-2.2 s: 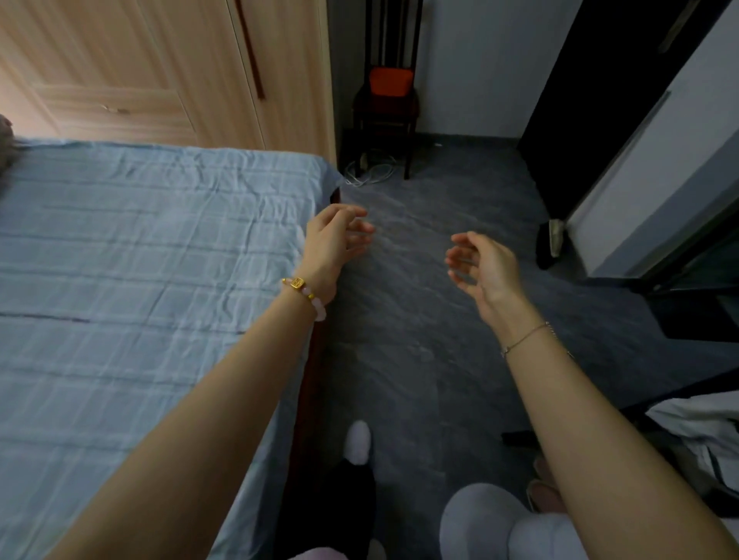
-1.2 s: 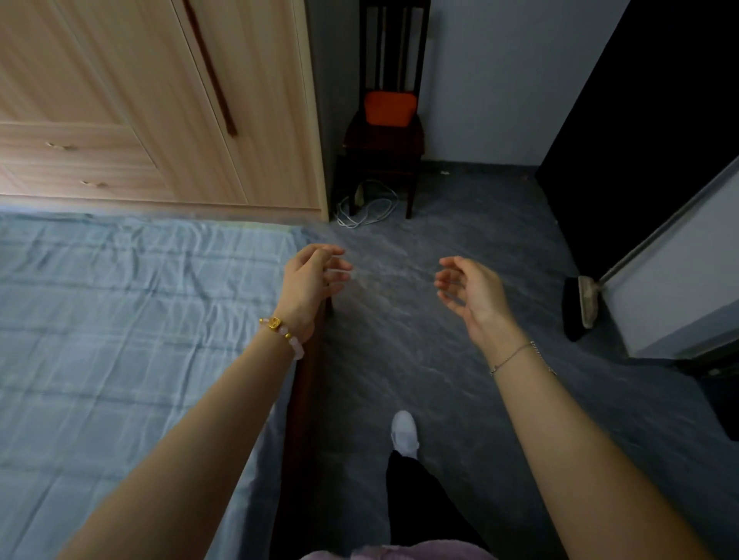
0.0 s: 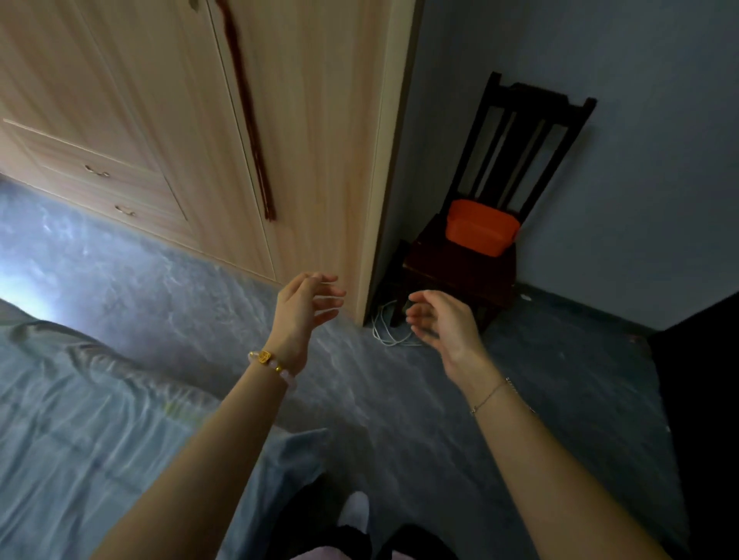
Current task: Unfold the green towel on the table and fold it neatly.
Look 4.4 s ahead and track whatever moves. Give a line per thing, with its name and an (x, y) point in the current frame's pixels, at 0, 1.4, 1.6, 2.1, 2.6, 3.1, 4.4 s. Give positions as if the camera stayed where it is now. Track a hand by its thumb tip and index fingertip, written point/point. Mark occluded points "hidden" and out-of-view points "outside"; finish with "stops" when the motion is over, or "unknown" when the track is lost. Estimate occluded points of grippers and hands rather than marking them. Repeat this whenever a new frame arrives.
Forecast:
left hand: (318, 278)/(338, 279) (50, 143)/(68, 133) outside/(7, 106) outside outside outside outside
right hand: (425, 295)/(409, 299) (140, 126)/(136, 131) (91, 103)/(85, 108) outside outside outside outside

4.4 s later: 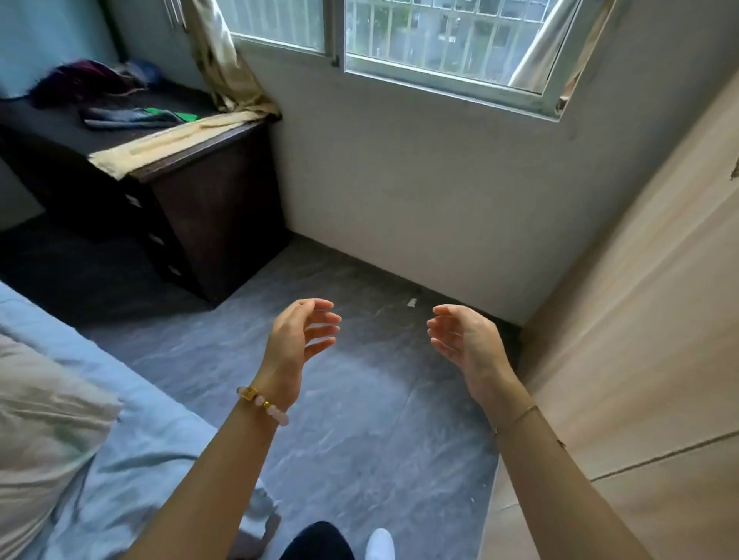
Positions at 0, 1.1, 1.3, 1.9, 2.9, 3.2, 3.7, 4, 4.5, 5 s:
left hand: (307, 303)/(332, 308) (96, 178)/(116, 173) (61, 179)/(79, 173) outside outside outside (21, 67)/(29, 67) (53, 69)/(57, 70) (70, 78)/(72, 80) (92, 89)/(91, 90)
right hand: (447, 309)/(431, 314) (175, 170)/(167, 170) (132, 163)/(124, 162) (56, 115)/(45, 112) (7, 92)/outside (36, 89)/(24, 86) (71, 81)/(64, 76) (91, 85)/(86, 82) (98, 92)/(93, 88) (116, 99)/(114, 97)

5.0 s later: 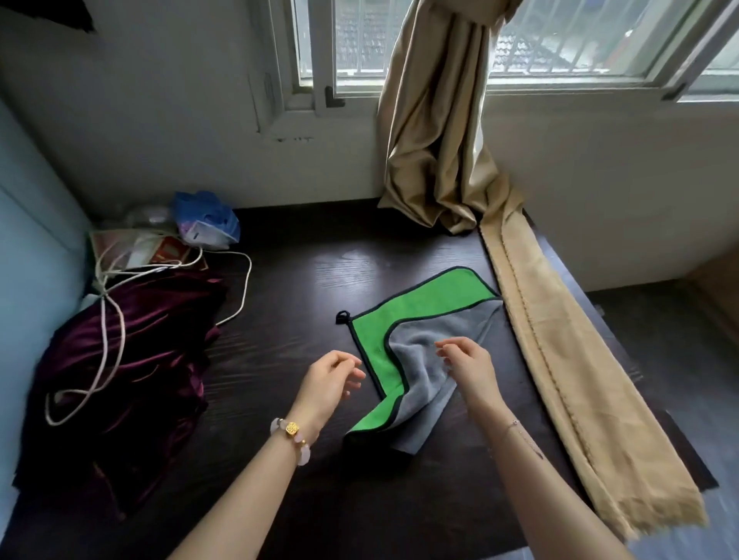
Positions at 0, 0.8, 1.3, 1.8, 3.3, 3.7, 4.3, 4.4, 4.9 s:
green and gray towel: (420, 345) (416, 344) (383, 355) (339, 342) (321, 319) (320, 331) (354, 345) (357, 348) (366, 363)
left hand: (349, 361)/(362, 365) (398, 363)/(376, 326) (355, 374)/(341, 331) (307, 356)/(295, 315) (291, 378)/(297, 364) (327, 429)/(349, 425) (280, 480)/(305, 437) (277, 481)/(308, 440) (307, 522)/(334, 486)
right hand: (445, 347)/(434, 345) (428, 351)/(433, 327) (394, 361)/(397, 337) (353, 356)/(350, 327) (351, 356)/(348, 338) (336, 359)/(345, 333) (423, 394)/(427, 388) (433, 405)/(439, 397) (467, 429)/(478, 416)

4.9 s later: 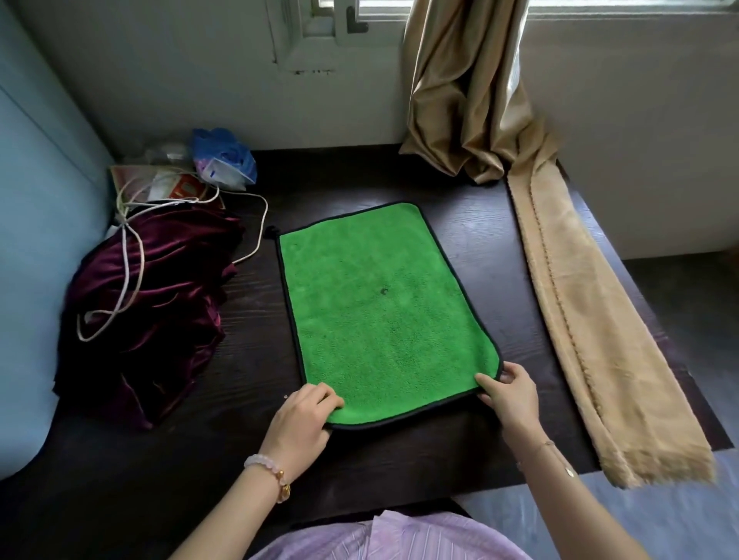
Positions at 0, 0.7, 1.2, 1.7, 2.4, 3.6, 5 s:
green and gray towel: (379, 309) (377, 311) (376, 319) (372, 331) stops
left hand: (314, 446)/(341, 417) (354, 424)/(341, 357) (321, 432)/(325, 358) (305, 455)/(305, 389) (326, 267)/(319, 241) (328, 254)/(308, 228) (317, 407)/(309, 386)
right hand: (476, 377)/(488, 366) (452, 352)/(448, 321) (447, 389)/(449, 357) (441, 410)/(445, 376) (401, 260)/(408, 238) (391, 249)/(399, 228) (441, 381)/(446, 339)

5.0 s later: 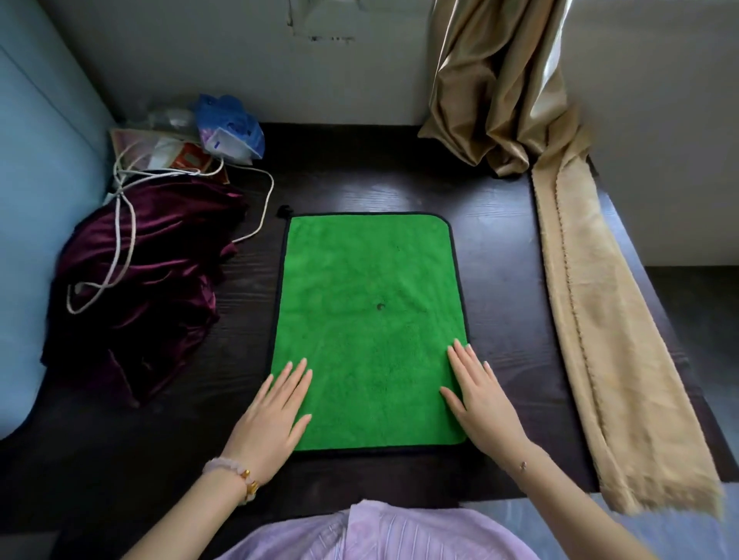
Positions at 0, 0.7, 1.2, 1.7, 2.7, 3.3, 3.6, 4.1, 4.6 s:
green and gray towel: (371, 322) (371, 322) (371, 325) (371, 316) (375, 278) (372, 272) (372, 270) (361, 340) (358, 358)
left hand: (308, 401)/(302, 377) (274, 449)/(282, 430) (276, 435)/(287, 415) (268, 380)/(287, 370) (283, 213)/(289, 229) (283, 255)/(277, 253) (285, 293)/(276, 286) (255, 372)/(249, 370) (256, 398)/(245, 395)
right hand: (439, 384)/(449, 341) (463, 448)/(461, 415) (470, 432)/(459, 415) (461, 365)/(459, 353) (447, 212)/(444, 223) (453, 252)/(462, 247) (457, 288)/(463, 285) (459, 370)/(465, 390) (455, 386)/(464, 401)

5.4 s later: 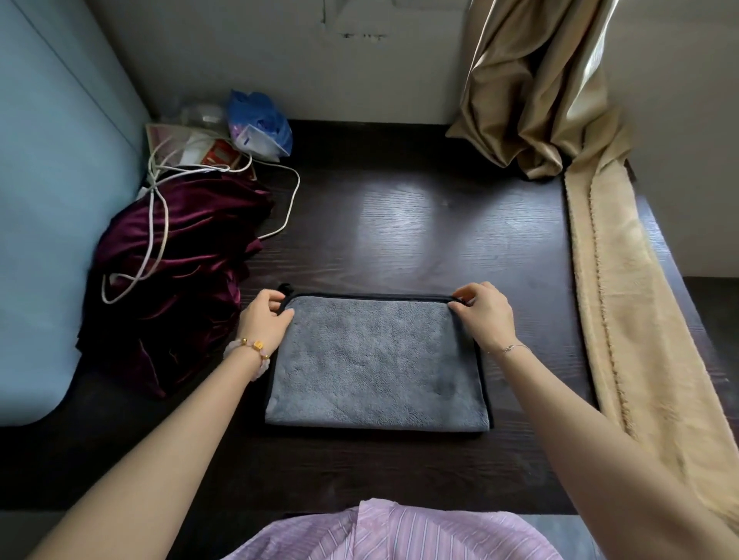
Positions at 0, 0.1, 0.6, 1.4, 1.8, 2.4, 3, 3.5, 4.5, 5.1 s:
green and gray towel: (376, 361) (376, 362) (378, 362) (376, 357) (378, 356) (378, 356) (378, 356) (378, 356) (378, 348) (379, 325)
left hand: (292, 308)/(283, 298) (297, 300)/(289, 292) (300, 293)/(295, 296) (299, 286)/(291, 288) (342, 352)/(346, 347) (351, 413)/(349, 379) (317, 414)/(291, 386) (321, 439)/(350, 384) (271, 371)/(287, 371) (280, 302)/(278, 317)
right hand: (450, 304)/(453, 299) (451, 303)/(453, 301) (454, 295)/(458, 300) (455, 295)/(469, 294) (418, 360)/(408, 353) (386, 409)/(385, 376) (447, 407)/(464, 379) (408, 439)/(393, 388) (471, 382)/(470, 383) (460, 305)/(465, 306)

